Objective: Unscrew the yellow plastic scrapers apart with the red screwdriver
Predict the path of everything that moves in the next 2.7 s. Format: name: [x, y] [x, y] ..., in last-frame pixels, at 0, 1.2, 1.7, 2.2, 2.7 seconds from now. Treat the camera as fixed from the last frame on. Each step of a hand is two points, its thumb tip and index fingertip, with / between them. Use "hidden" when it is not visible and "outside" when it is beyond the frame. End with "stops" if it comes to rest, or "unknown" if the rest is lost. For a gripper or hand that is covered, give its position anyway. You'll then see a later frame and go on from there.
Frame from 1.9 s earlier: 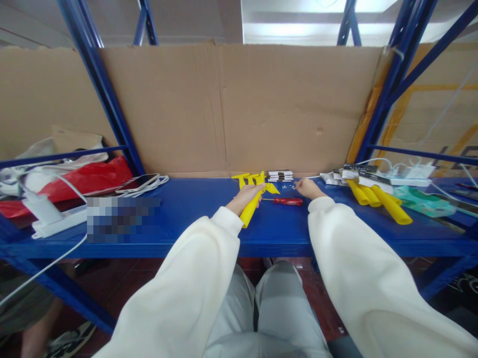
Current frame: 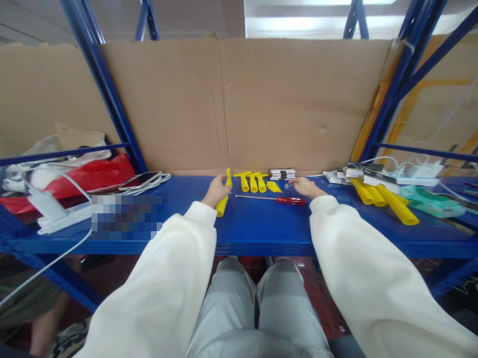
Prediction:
red-handled screwdriver: [278, 200] [268, 186] stops

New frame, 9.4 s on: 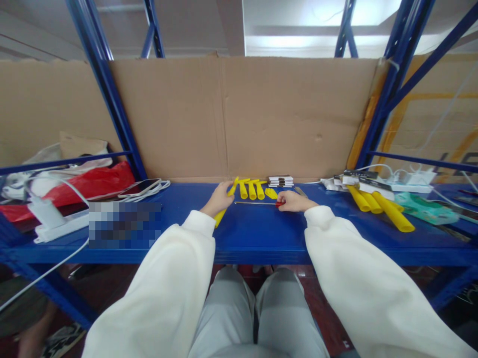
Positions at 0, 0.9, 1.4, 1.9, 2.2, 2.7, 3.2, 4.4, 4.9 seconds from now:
yellow plastic scraper: [226, 203] [259, 202] [259, 203] [259, 204] [257, 203] [258, 203] [261, 205] [254, 184] [247, 196]
left hand: [232, 194]/[237, 182] [265, 197]/[273, 185] [266, 199]/[275, 189] [266, 199]/[274, 188] [263, 196]/[269, 185] [264, 197]/[270, 185] [272, 197]/[272, 183] [259, 181]/[266, 166] [253, 194]/[268, 186]
right hand: [281, 208]/[277, 205] [269, 187]/[275, 188] [270, 189]/[275, 191] [271, 190]/[276, 191] [288, 183]/[288, 185] [298, 196]/[296, 198] [287, 184]/[288, 185] [296, 197]/[288, 199] [294, 195]/[284, 196]

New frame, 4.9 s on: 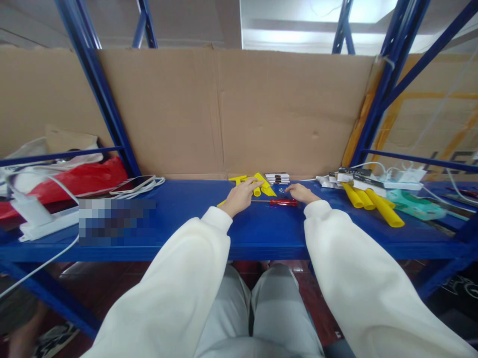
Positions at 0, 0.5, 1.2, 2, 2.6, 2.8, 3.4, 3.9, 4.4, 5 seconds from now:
yellow plastic scraper: [243, 193] [246, 196] [246, 196] [247, 197] [247, 198] [247, 198] [245, 195] [249, 194] [265, 187] [258, 173]
thin metal scraper blade: hidden [275, 190] [299, 187] stops
left hand: [249, 191]/[264, 183] [252, 197]/[268, 192] [252, 197]/[268, 192] [253, 197]/[268, 192] [254, 198]/[267, 194] [255, 198]/[268, 193] [251, 196]/[262, 190] [251, 196]/[264, 189] [255, 196]/[261, 184] [249, 185]/[249, 175]
right hand: [290, 192]/[280, 193] [273, 189]/[272, 194] [300, 185]/[305, 188] unknown

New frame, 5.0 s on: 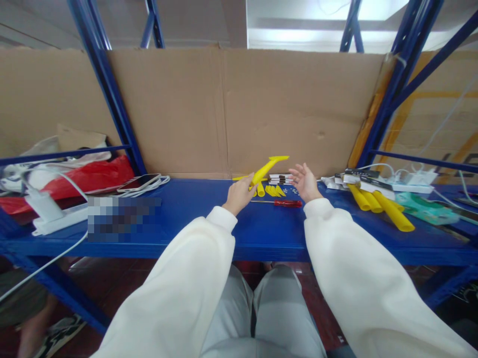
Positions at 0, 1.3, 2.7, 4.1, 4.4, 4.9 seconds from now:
yellow plastic scraper: [262, 173] [237, 187] stops
yellow plastic scraper: [391, 209] [391, 209] [358, 188] [261, 191] [247, 184] [225, 183]
black and white cardboard sleeve: [376, 187] [376, 187] [352, 162] [251, 175] [249, 178] [252, 181]
left hand: [254, 185]/[253, 175] [235, 194]/[240, 183] [246, 182]/[245, 169] [246, 173]/[246, 174] [228, 164]/[235, 171] [226, 179]/[221, 173]
right hand: [301, 161]/[293, 165] [285, 173]/[284, 174] [355, 177]/[360, 168] [261, 179]/[264, 182] [261, 175]/[267, 181] [262, 169]/[270, 179]

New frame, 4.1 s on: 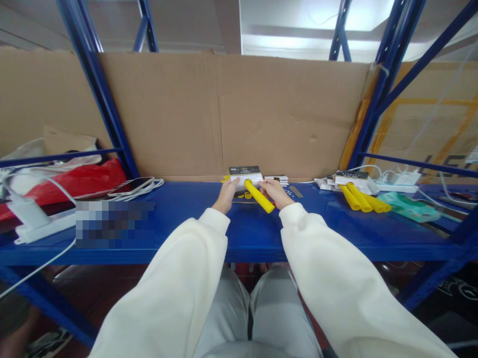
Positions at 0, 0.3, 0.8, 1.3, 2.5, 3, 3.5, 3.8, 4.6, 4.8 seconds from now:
red-handled screwdriver: [252, 203] [252, 203] [252, 203] [252, 203] [252, 203] [252, 203] [252, 203] [252, 203] [263, 191] [265, 191]
yellow plastic scraper: [255, 193] [242, 186] [220, 185] [228, 192] [233, 194] [234, 196] [231, 195] [222, 196] [216, 196] [218, 197]
black and white cardboard sleeve: [246, 177] [244, 180] [246, 183] [275, 172] [275, 180] stops
left hand: [241, 175]/[241, 176] [223, 167]/[230, 174] [221, 181]/[216, 176] [228, 184]/[220, 179] [234, 184]/[234, 179] [237, 184]/[236, 180] [233, 184]/[234, 180] [223, 182]/[226, 180] [222, 181]/[225, 187] [226, 182]/[226, 189]
right hand: [256, 181]/[259, 184] [255, 177]/[262, 183] [256, 171]/[264, 181] [281, 171]/[287, 169] [281, 177]/[281, 171] unknown

